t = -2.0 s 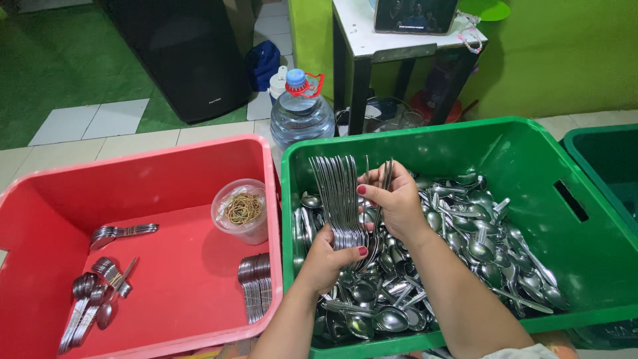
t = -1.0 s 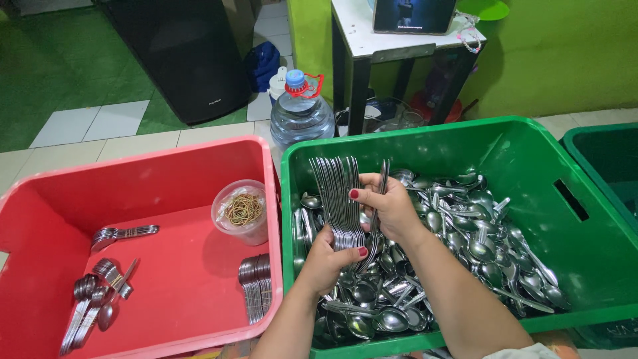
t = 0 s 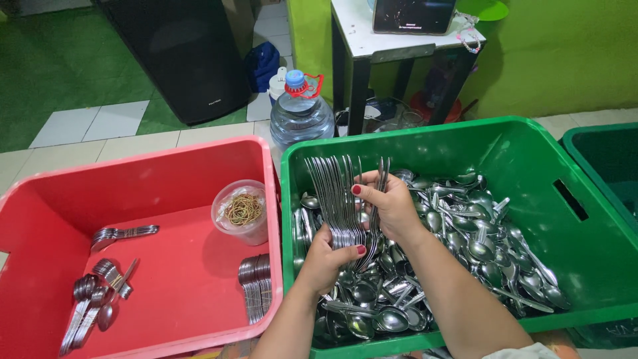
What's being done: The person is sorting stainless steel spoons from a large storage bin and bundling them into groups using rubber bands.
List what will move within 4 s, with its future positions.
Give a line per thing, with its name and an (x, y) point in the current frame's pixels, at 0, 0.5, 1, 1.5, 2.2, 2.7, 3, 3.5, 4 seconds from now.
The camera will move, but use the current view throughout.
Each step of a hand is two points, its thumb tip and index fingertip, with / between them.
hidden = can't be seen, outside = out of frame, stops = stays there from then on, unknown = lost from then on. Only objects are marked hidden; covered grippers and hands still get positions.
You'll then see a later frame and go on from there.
right hand: (358, 190)/(360, 182) (357, 197)/(379, 193) (359, 195)/(379, 191) (359, 193)/(379, 190) (357, 192)/(350, 180) (359, 188)/(356, 175) (359, 190)/(368, 178) (357, 189)/(355, 178) (362, 189)/(361, 178)

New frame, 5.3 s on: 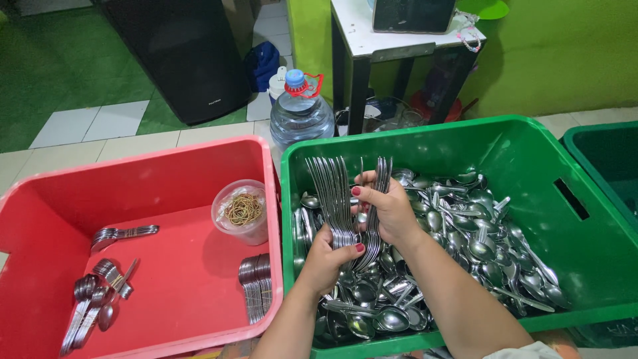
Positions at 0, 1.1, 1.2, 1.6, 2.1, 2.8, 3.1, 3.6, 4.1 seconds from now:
right hand: (359, 191)/(360, 180) (359, 190)/(378, 187) (360, 188)/(378, 187) (365, 186)/(375, 187) (358, 193)/(353, 177) (357, 194)/(363, 184) (355, 195)/(376, 192) (356, 195)/(374, 190) (355, 196)/(350, 169)

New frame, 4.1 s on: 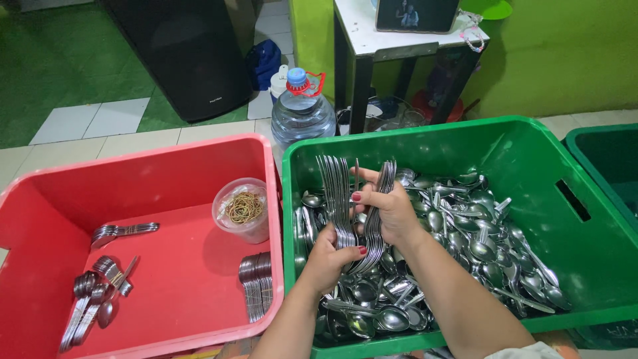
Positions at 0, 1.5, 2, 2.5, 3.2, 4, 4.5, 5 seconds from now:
right hand: (358, 195)/(352, 168) (358, 197)/(376, 193) (358, 197)/(358, 175) (358, 195)/(356, 179) (356, 197)/(369, 190) (362, 193)/(371, 187) (358, 197)/(354, 176) (358, 196)/(354, 183)

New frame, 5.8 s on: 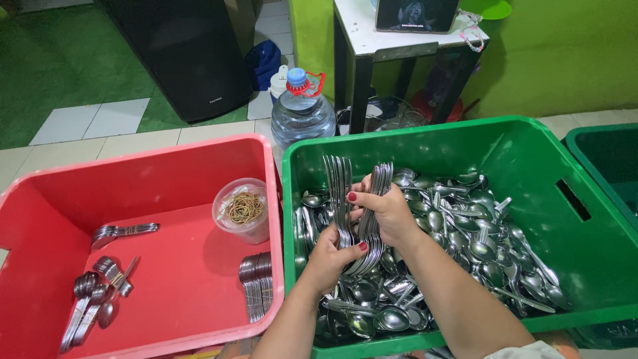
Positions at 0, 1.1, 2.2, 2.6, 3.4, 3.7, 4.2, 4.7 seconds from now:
right hand: (355, 200)/(367, 190) (356, 195)/(351, 179) (358, 196)/(372, 195) (355, 197)/(369, 193) (356, 198)/(352, 180) (354, 199)/(353, 186) (357, 197)/(355, 188) (355, 199)/(354, 177)

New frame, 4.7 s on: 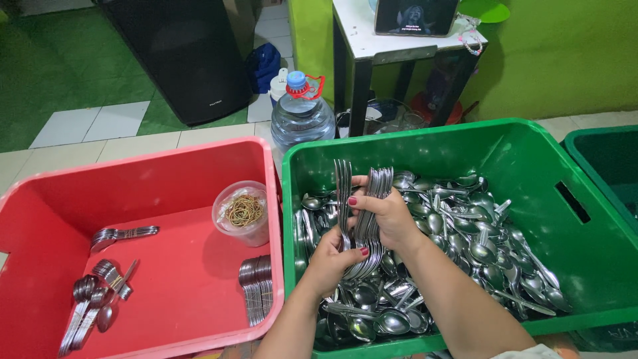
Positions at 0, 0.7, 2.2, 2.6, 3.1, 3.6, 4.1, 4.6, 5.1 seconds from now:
left hand: (362, 255)/(363, 222) (362, 248)/(362, 221) (364, 250)/(364, 225) (363, 249)/(364, 223) (362, 248)/(365, 226) (364, 248)/(363, 223) (366, 252)/(367, 226) (369, 251)/(366, 230) (364, 234)/(364, 222)
right hand: (354, 201)/(354, 179) (355, 200)/(355, 187) (354, 200)/(353, 189) (356, 199)/(353, 188) (356, 202)/(358, 192) (354, 201)/(358, 192) (353, 203)/(349, 184) (351, 206)/(350, 188) (357, 204)/(360, 198)

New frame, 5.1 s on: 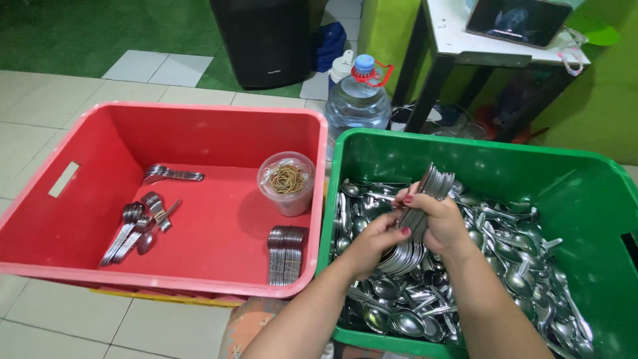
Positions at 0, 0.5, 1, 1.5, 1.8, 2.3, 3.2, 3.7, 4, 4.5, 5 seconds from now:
bunch of stainless steel spoons: (416, 220) (404, 205) (417, 199) (413, 196) (410, 199) (416, 201) (394, 204) (383, 206) (393, 211) (387, 207) (398, 217)
tan rubber band: hidden hidden hidden hidden (288, 166) (376, 168) (425, 176) (450, 181) (456, 162) (427, 201) (429, 183)
left hand: (408, 230)/(408, 219) (382, 245)/(364, 201) (293, 169)/(293, 173) (285, 186)/(285, 189) (283, 169)/(285, 171) (361, 170)/(364, 167) (396, 261)/(393, 226) (424, 255)/(397, 233) (432, 268)/(398, 236) (411, 255)/(394, 233) (418, 272)/(404, 246)
right hand: (407, 198)/(413, 193) (388, 207)/(386, 205) (406, 188)/(403, 199) (401, 186)/(399, 193) (396, 190)/(394, 200) (406, 187)/(401, 208) (387, 201)/(384, 205) (449, 185)/(452, 164) (428, 186)/(428, 172) (431, 186)/(438, 205) (407, 200)/(422, 161)

